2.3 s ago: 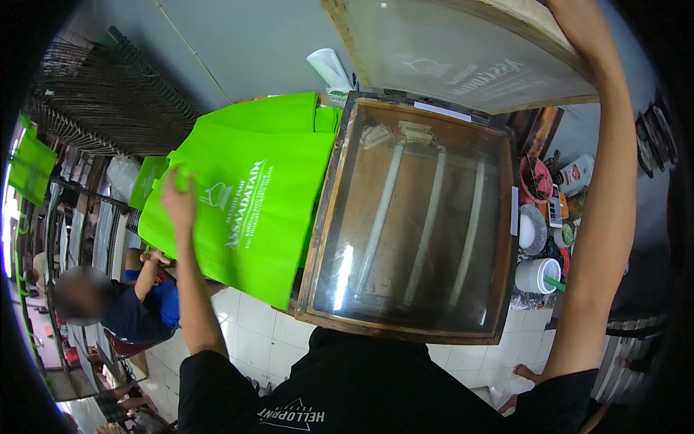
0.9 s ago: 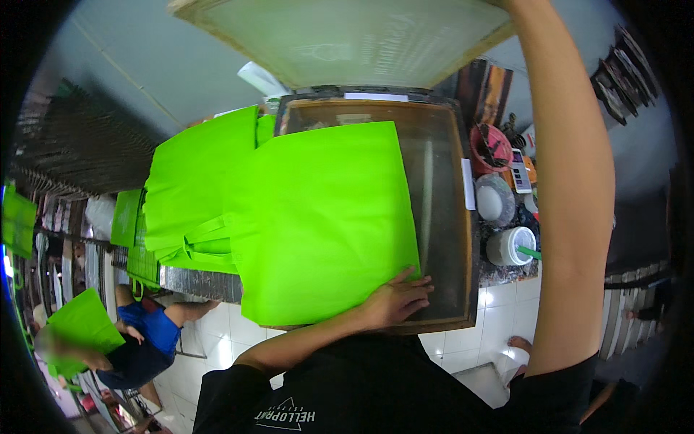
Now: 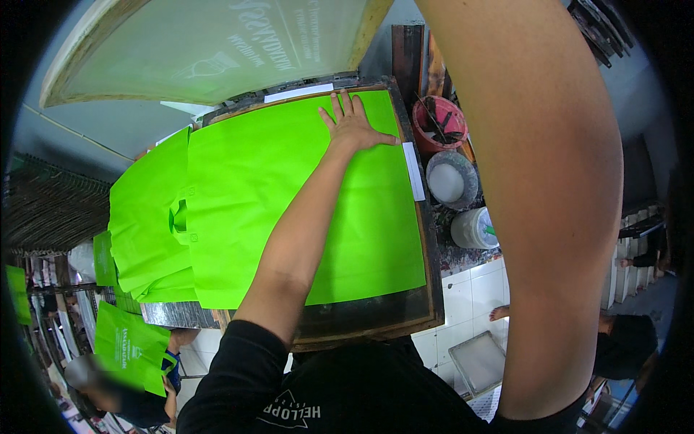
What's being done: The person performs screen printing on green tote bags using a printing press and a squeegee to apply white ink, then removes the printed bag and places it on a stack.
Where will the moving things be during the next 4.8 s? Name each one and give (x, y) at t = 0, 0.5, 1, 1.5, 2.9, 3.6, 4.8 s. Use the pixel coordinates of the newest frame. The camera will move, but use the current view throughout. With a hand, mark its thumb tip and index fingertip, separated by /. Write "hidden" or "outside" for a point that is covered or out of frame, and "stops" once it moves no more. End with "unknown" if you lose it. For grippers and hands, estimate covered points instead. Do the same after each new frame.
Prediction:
wooden screen printing frame: hidden hidden (224, 54) (295, 189) (296, 194) (296, 194) (257, 189)
metal squeegee: hidden hidden hidden (277, 253) (276, 96) (278, 161) (241, 253)
green tote bag: (306, 203) (303, 200) (299, 197) (204, 220) stops

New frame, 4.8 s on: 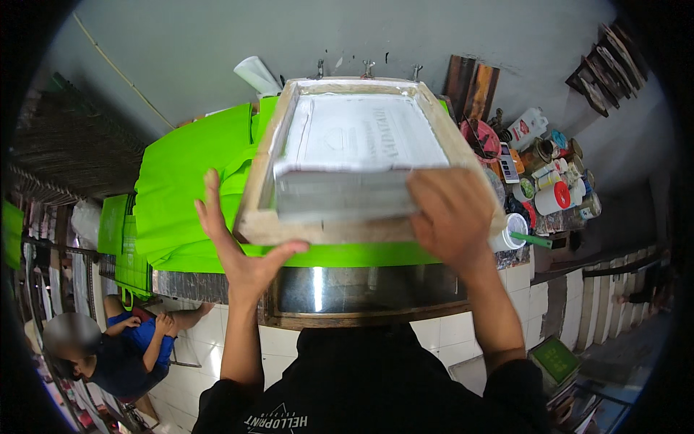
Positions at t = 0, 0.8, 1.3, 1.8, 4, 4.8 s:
wooden screen printing frame: (360, 152) (370, 21) (386, 23) (372, 25) (361, 29) (359, 175)
metal squeegee: (358, 193) hidden hidden hidden hidden (356, 221)
green tote bag: (347, 255) (243, 210) (189, 215) (128, 258) stops
green tote bag: (186, 190) (186, 190) (188, 190) (189, 191) (343, 188) (262, 185)
left hand: (298, 243)/(209, 187) (135, 223)/(131, 227) (262, 228)/(255, 207) (206, 216)/(211, 208) (442, 138)/(408, 95) (354, 270)/(353, 285)
right hand: (416, 201)/(416, 188) outside outside outside outside (380, 225)/(391, 218)

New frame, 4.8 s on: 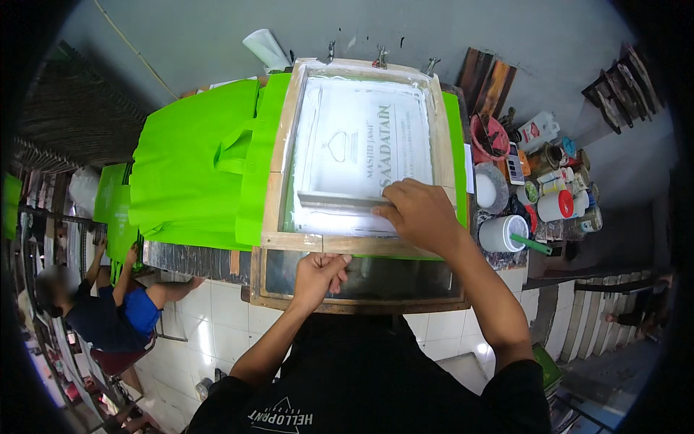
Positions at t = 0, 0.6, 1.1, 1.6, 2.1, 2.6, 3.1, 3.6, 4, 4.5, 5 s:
wooden screen printing frame: (363, 157) (367, 158) (363, 155) (363, 155) (363, 155) (364, 157) (335, 68) (389, 16) (408, 16) (391, 13) (369, 14)
metal squeegee: (356, 203) (365, 101) (367, 78) (363, 116) (359, 217) (359, 228) outside hidden hidden hidden hidden
green tote bag: (258, 163) (258, 163) (258, 163) (258, 163) (258, 163) (258, 163) (356, 173) (229, 190) (170, 175) (46, 250) (46, 250)
green tote bag: (190, 168) (190, 168) (190, 168) (190, 168) (190, 168) (190, 168) (190, 168) (190, 168) (191, 166) (193, 164) (325, 192)
left hand: (348, 254)/(346, 270) (339, 266)/(345, 269) (338, 137)/(341, 131) (343, 118)/(334, 111) (331, 216)/(325, 207) (308, 254)/(266, 203) (251, 170)/(223, 166) (123, 188)/(122, 188) (261, 213)/(256, 185) (210, 198)/(206, 182) (410, 272)/(421, 251)
right hand: (381, 210)/(392, 204) (376, 110)/(384, 105) (366, 88)/(391, 81) (365, 126)/(392, 119) (359, 222)/(391, 215) (383, 242)/(387, 230) (446, 15)/(466, 15) outside outside outside outside

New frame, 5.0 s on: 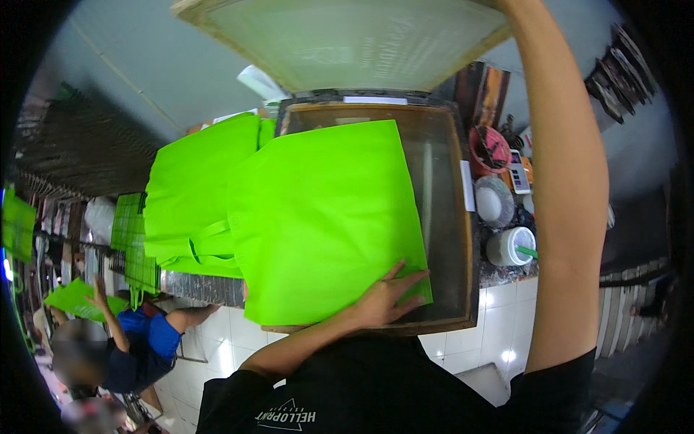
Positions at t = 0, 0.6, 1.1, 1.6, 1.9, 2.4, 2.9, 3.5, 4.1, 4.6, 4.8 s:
wooden screen printing frame: (347, 41) (328, 38) (330, 44) (333, 50) (335, 54) (357, 187) stops
metal squeegee: hidden hidden hidden hidden outside (355, 240) (353, 260) (343, 100) (349, 114) (353, 183) (354, 235)
green tote bag: (325, 222) (349, 208) (354, 202) (351, 198) (350, 194) (262, 198) stops
left hand: (412, 295)/(422, 274) (440, 169)/(414, 121) (450, 163)/(417, 114) (450, 157)/(418, 109) (454, 138)/(431, 114) (344, 284)/(347, 294) (346, 289)/(346, 296) (329, 292)/(346, 290) (327, 120)/(322, 112) (326, 185)/(319, 179) (321, 237)/(316, 229)

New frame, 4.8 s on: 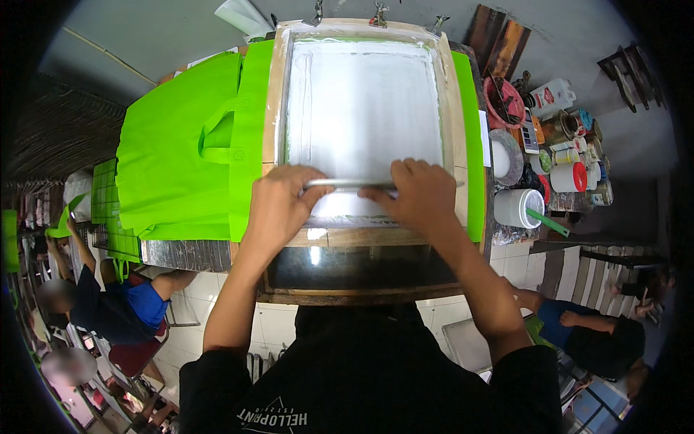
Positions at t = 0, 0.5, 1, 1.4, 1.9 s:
wooden screen printing frame: (365, 130) (366, 130) (336, 62) outside outside
metal squeegee: (363, 186) (365, 215) outside hidden hidden
green tote bag: (249, 141) (249, 141) (249, 141) (346, 141) (184, 176)
left hand: (324, 189)/(317, 179) (314, 242)/(269, 199) (244, 159)/(169, 130) (221, 162)/(225, 162) (90, 192)/(78, 194)
right hand: (368, 194)/(401, 182) (385, 229)/(394, 219) (478, 43)/(501, 23) unknown

